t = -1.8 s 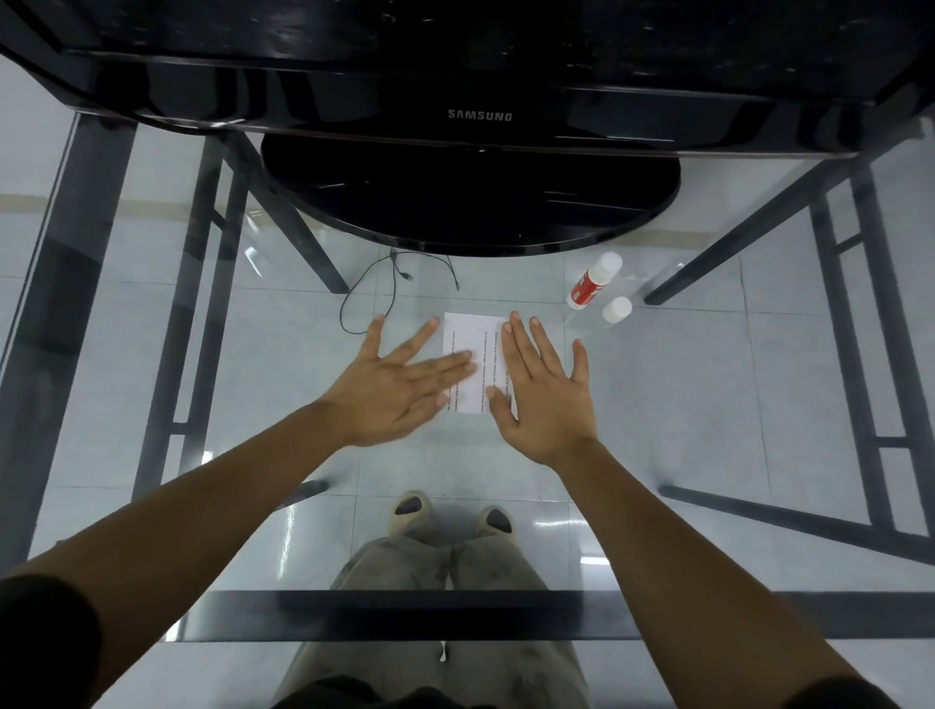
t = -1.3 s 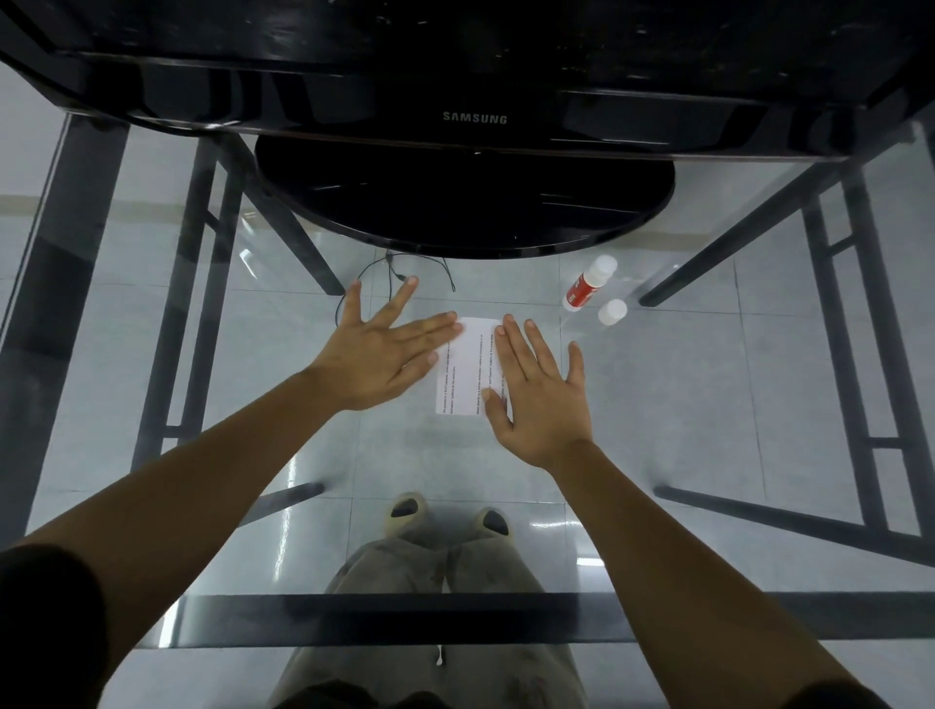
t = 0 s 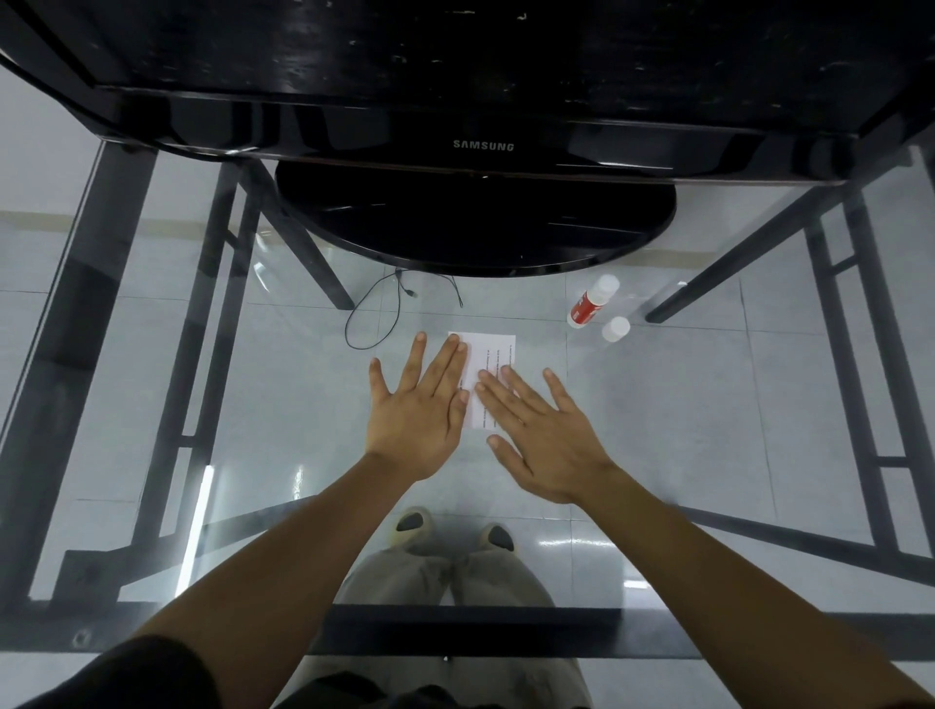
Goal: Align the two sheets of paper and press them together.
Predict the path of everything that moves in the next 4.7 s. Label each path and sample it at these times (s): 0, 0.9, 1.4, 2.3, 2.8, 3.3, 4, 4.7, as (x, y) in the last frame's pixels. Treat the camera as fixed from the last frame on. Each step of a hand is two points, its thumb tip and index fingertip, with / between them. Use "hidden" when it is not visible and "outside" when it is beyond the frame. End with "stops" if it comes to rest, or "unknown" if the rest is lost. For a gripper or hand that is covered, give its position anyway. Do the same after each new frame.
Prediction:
right hand: (487, 435)/(480, 378) (492, 380)/(496, 330) (491, 375)/(500, 325) (492, 383)/(507, 335) (487, 389)/(504, 340) (488, 438)/(501, 383) (492, 399)/(512, 346) (487, 386)/(504, 336)

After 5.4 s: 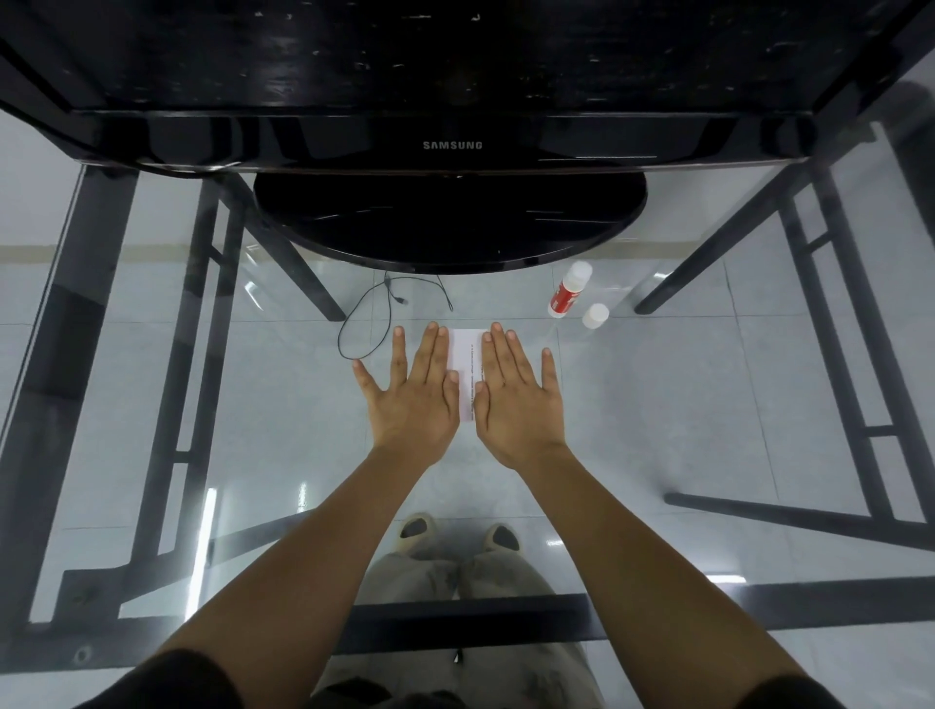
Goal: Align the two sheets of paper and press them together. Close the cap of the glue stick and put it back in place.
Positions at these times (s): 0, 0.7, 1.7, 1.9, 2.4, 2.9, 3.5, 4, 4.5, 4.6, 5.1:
red and white glue stick: (568, 291) (568, 291) (572, 286) (572, 284) (515, 318) (449, 251) (462, 232) (472, 233) (471, 232) (466, 238) (477, 221)
left hand: (452, 371)/(432, 325) (452, 370)/(429, 325) (583, 304)/(564, 283) (579, 298)/(564, 285) (525, 319)/(516, 309) (451, 243)/(441, 246) (440, 291)/(428, 264) (405, 248)/(436, 270) (409, 233)/(444, 274) (410, 232)/(446, 304) (414, 220)/(457, 292)
right hand: (477, 378)/(492, 328) (478, 375)/(497, 326) (581, 385)/(618, 350) (582, 385)/(618, 351) (578, 344)/(579, 326) (487, 209)/(474, 203) (498, 186)/(491, 196) (487, 186)/(470, 208) (501, 182)/(476, 200) (491, 188)/(467, 206) (512, 170)/(487, 197)

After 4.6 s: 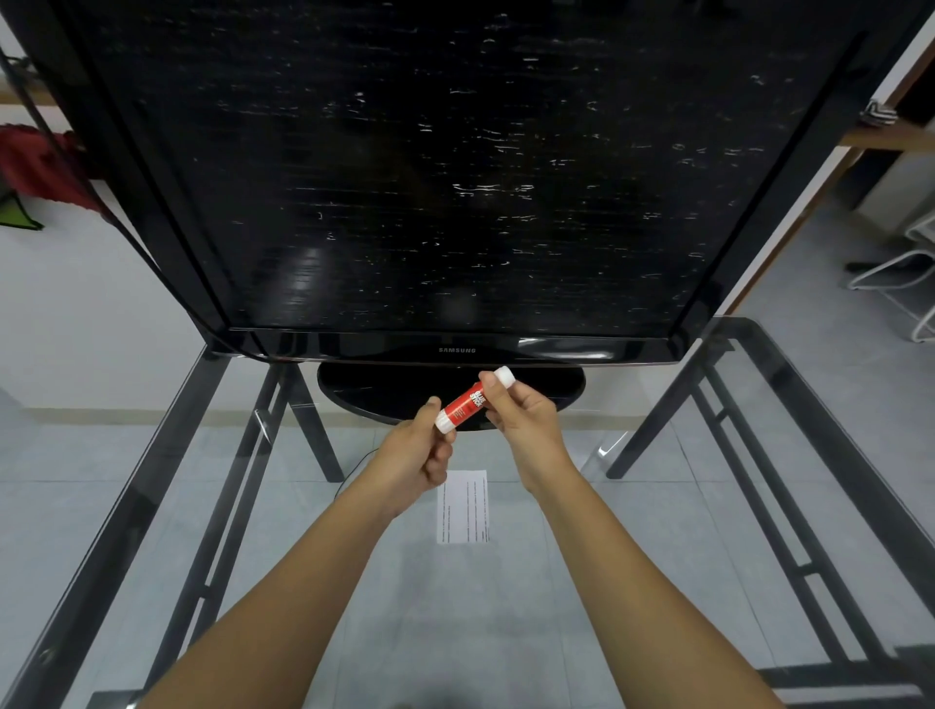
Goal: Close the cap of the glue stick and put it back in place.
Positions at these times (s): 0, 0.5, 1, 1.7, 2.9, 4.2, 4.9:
red and white glue stick: (472, 401) (478, 392) (475, 395) (488, 392) (460, 408) (478, 444) (518, 466)
white glue stick cap: hidden hidden hidden hidden (530, 431) (509, 423) (525, 454)
left hand: (441, 397)/(459, 437) (445, 391)/(466, 429) (446, 391)/(459, 433) (472, 403)/(469, 398) (457, 429)/(440, 411) (476, 461)/(463, 441) (427, 487)/(411, 454)
right hand: (485, 378)/(472, 385) (494, 371)/(482, 381) (490, 372)/(478, 378) (504, 373)/(488, 383) (536, 429)/(536, 407) (490, 429)/(490, 431) (515, 466)/(516, 465)

